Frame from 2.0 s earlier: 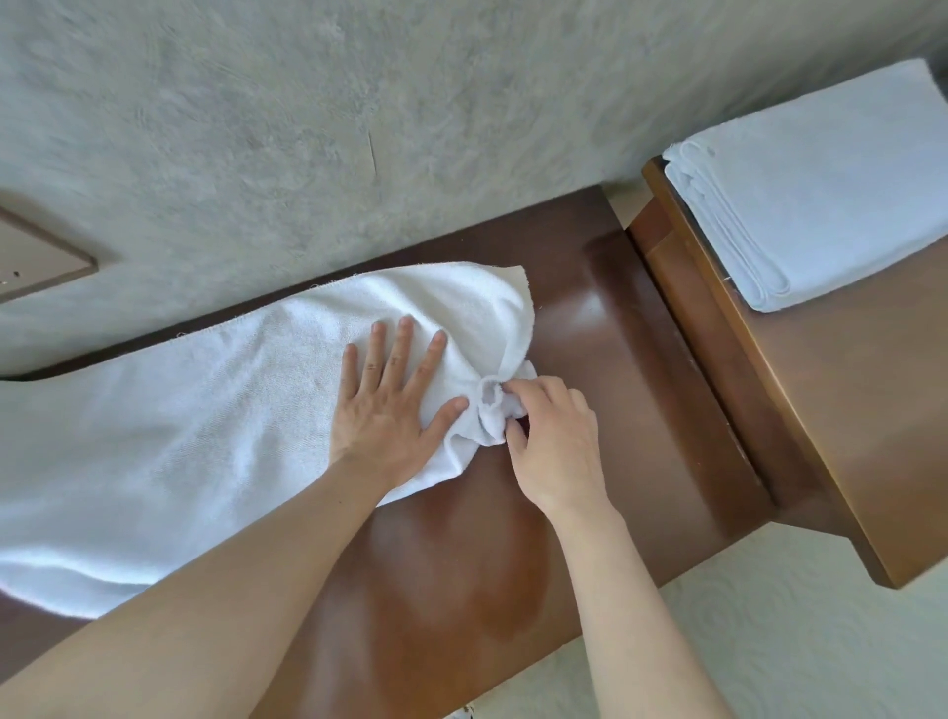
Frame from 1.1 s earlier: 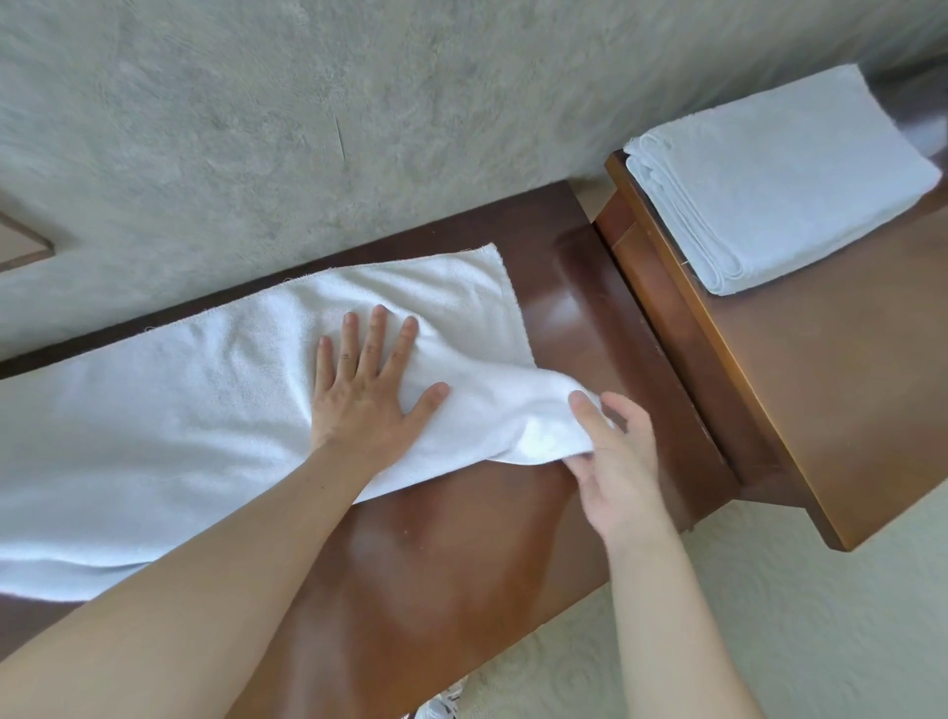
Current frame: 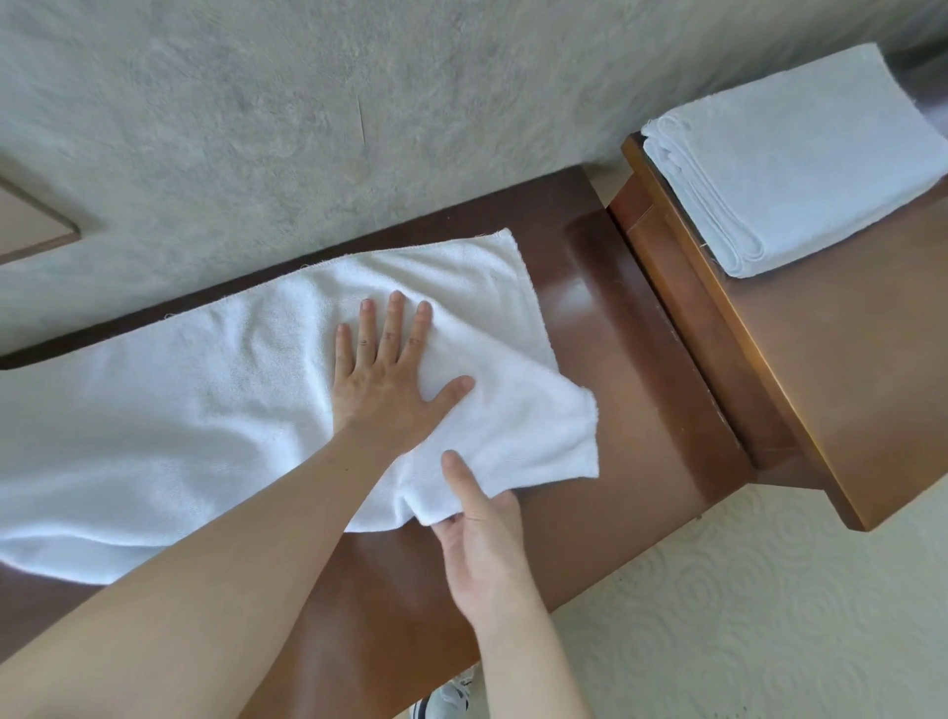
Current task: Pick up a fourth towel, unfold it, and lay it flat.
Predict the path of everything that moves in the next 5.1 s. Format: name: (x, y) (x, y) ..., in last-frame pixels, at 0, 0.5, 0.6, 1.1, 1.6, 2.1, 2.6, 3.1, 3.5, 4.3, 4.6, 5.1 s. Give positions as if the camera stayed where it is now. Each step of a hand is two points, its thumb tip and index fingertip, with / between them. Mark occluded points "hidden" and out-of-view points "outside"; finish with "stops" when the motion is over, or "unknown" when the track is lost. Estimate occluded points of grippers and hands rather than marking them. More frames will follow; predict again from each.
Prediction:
white hand towel: (237, 408) (244, 415) (255, 413) (294, 433) (273, 433) (242, 471) (165, 502) (162, 521) (171, 537) (196, 498) (203, 474) (208, 436)
left hand: (467, 374)/(417, 298) (467, 374)/(417, 300) (465, 372)/(417, 300) (354, 473)/(333, 397) (347, 483)/(339, 398) (355, 495)/(340, 403) (348, 501)/(333, 410) (319, 515)/(310, 423) (30, 587)/(13, 500) outside outside outside
right hand: (438, 454)/(443, 431) (394, 498)/(388, 467) (384, 503)/(377, 474) (353, 547)/(352, 504) (338, 556)/(342, 520) (160, 640)/(160, 649) (66, 707)/outside outside (147, 644)/(122, 650) (25, 538)/(35, 461) (65, 501)/(58, 444) (135, 442)/(120, 381)

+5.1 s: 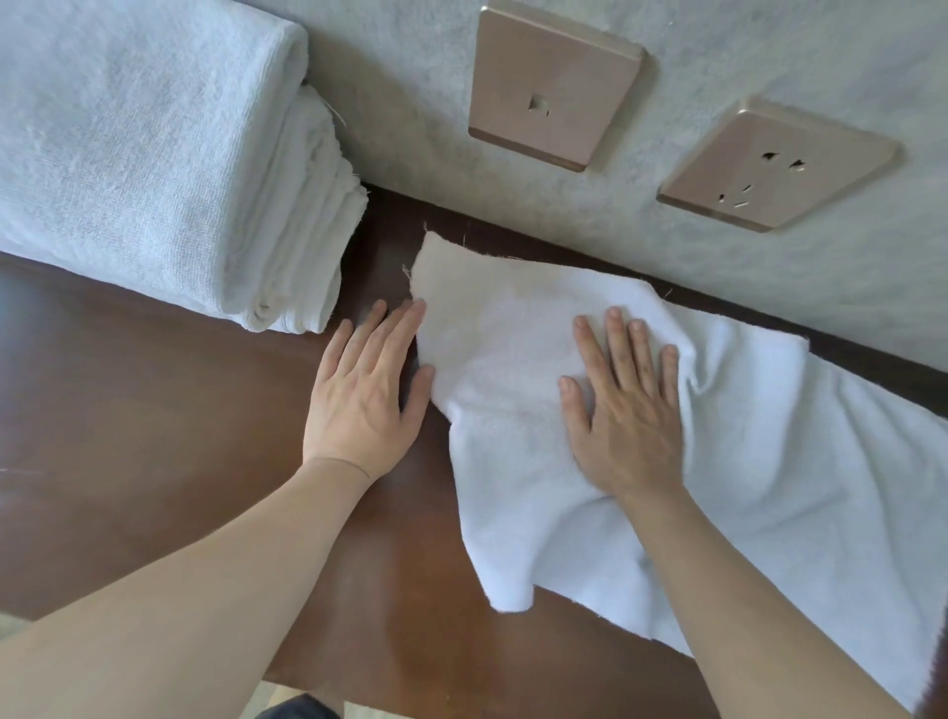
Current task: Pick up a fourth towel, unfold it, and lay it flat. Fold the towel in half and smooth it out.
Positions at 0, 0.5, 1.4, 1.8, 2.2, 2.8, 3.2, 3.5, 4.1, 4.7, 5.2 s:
white hand towel: (696, 452) (705, 461) (654, 467) (650, 470) (650, 470) (638, 481) (645, 474) (644, 477) (638, 484) (610, 505) (598, 493)
left hand: (419, 360)/(408, 301) (438, 366)/(412, 315) (410, 359)/(401, 297) (410, 359)/(400, 299) (411, 365)/(411, 305) (425, 395)/(408, 329) (418, 453)/(452, 436) (419, 410)/(462, 441) (478, 465)/(483, 446) (380, 447)/(339, 445) (319, 445)/(306, 423)
right hand: (573, 379)/(590, 321) (571, 385)/(593, 323) (521, 413)/(541, 359) (522, 439)/(550, 387) (517, 451)/(552, 400) (515, 451)/(553, 400) (515, 450)/(551, 400) (509, 451)/(549, 399) stops

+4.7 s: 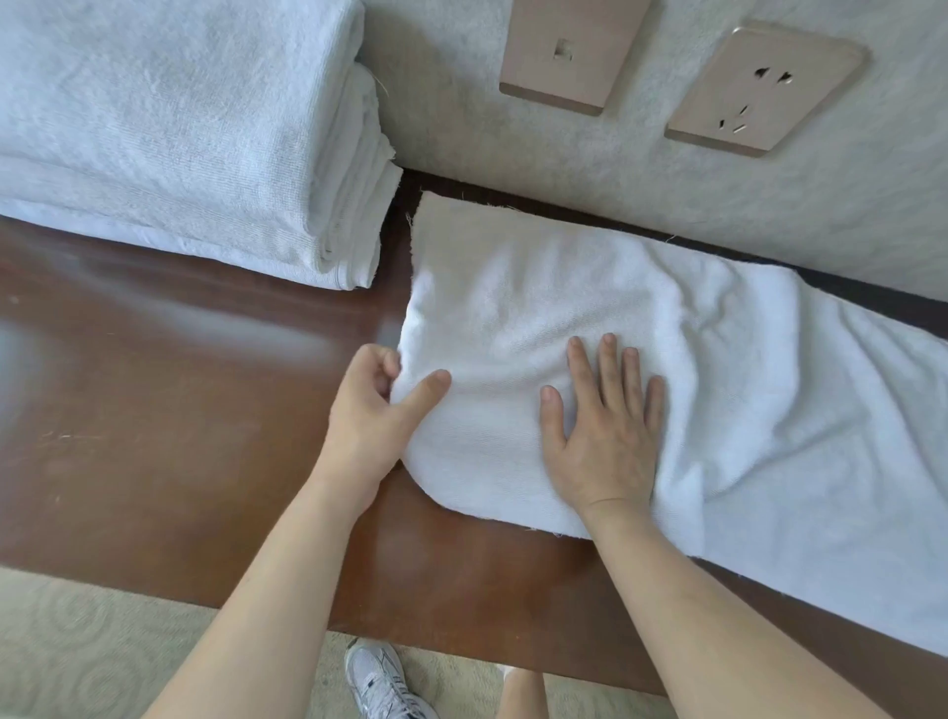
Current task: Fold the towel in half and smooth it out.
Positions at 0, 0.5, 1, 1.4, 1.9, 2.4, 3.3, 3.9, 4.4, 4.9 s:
left hand: (443, 372)/(400, 382) (377, 390)/(364, 369) (464, 303)/(440, 247) (495, 254)/(478, 200) (534, 294)/(517, 234) (505, 422)/(502, 356) (584, 419)/(560, 359) (578, 426)/(557, 355) (580, 428)/(555, 356) (763, 420)/(758, 350)
right hand: (554, 387)/(584, 340) (554, 388)/(585, 340) (554, 391)/(585, 342) (553, 389)/(582, 342) (553, 387)/(581, 342) (561, 392)/(583, 342) (568, 398)/(585, 340) (651, 424)/(673, 370) (730, 443)/(753, 385) (746, 438)/(754, 386)

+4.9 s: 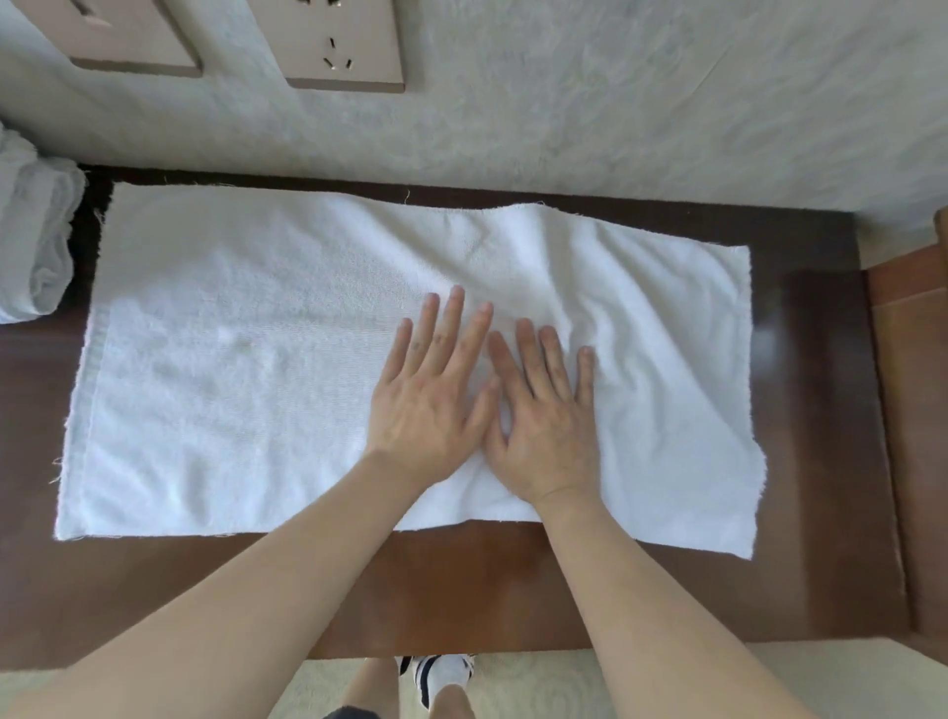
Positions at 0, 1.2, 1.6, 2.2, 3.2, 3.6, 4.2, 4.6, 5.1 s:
left hand: (490, 372)/(477, 299) (521, 375)/(491, 306) stops
right hand: (493, 390)/(506, 333) (639, 298)/(678, 246) (694, 255)/(697, 213) (751, 232)/(752, 226) (646, 324)/(678, 275) (582, 406)/(614, 351) (648, 318)/(678, 267) (600, 270)/(615, 216) (551, 325)/(572, 264)

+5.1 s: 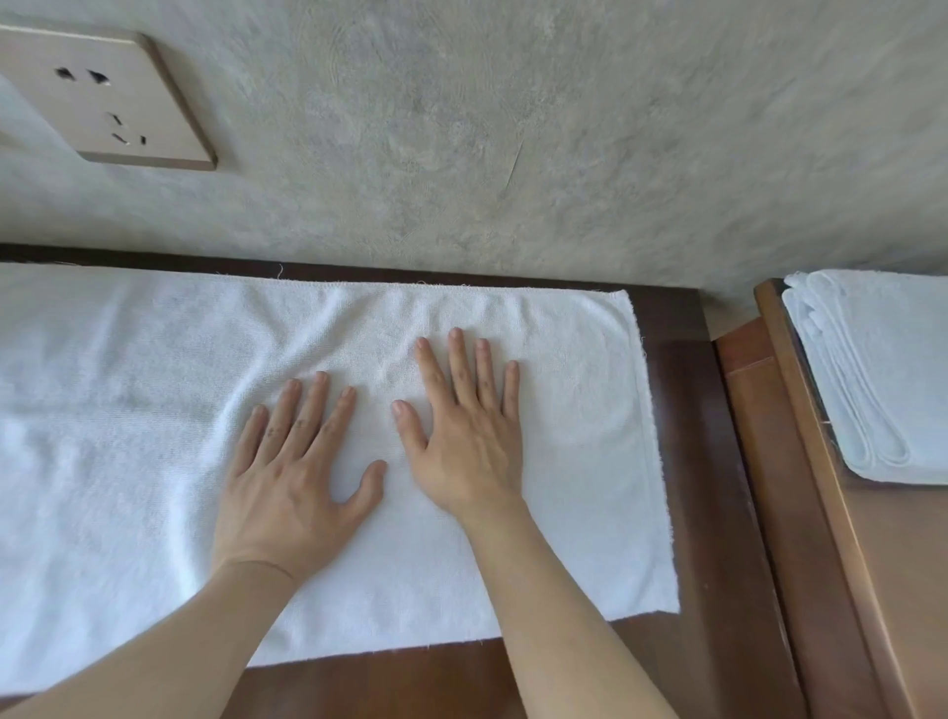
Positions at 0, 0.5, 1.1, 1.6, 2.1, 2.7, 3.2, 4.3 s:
left hand: (376, 461)/(342, 388) (374, 460)/(340, 387) (377, 461)/(343, 385) (376, 460)/(341, 385) (377, 459)/(340, 379) (211, 394)/(242, 343) (115, 333)/(100, 275) (75, 518)/(78, 431)
right hand: (404, 401)/(429, 339) (378, 369)/(395, 311) (431, 481)/(463, 419) (417, 526)/(446, 453) (508, 476)/(555, 421) (283, 352)/(342, 303) (289, 354)/(342, 304) (282, 355)/(336, 307)

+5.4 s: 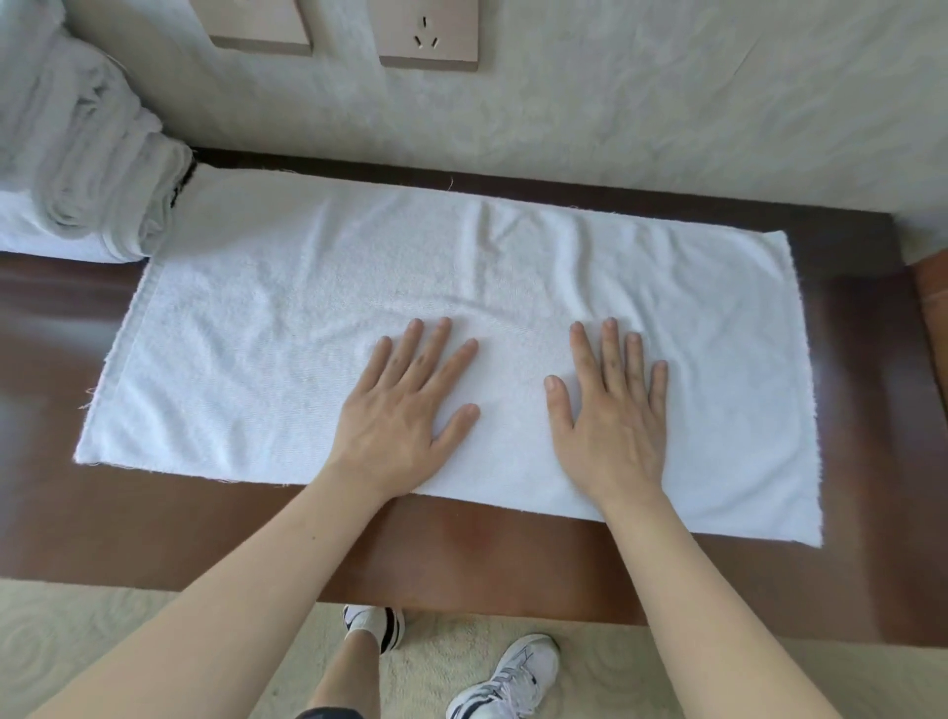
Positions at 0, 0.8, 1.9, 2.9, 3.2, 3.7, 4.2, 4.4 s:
white hand towel: (452, 341) (452, 341) (452, 341) (452, 341) (439, 349) (427, 353) (396, 342) (394, 343)
left hand: (468, 403)/(461, 336) (462, 257)/(453, 204) (635, 340)/(625, 282) (692, 453)/(681, 378) (702, 460)/(694, 384) (703, 350)/(690, 324) (601, 385)/(624, 262) (566, 371)/(605, 312)
right hand: (556, 378)/(585, 325) (560, 266)/(593, 223) (655, 305)/(675, 262) (755, 438)/(798, 400) (790, 452)/(829, 430) (729, 412)/(728, 409) (484, 434)/(482, 399) (457, 438)/(463, 399)

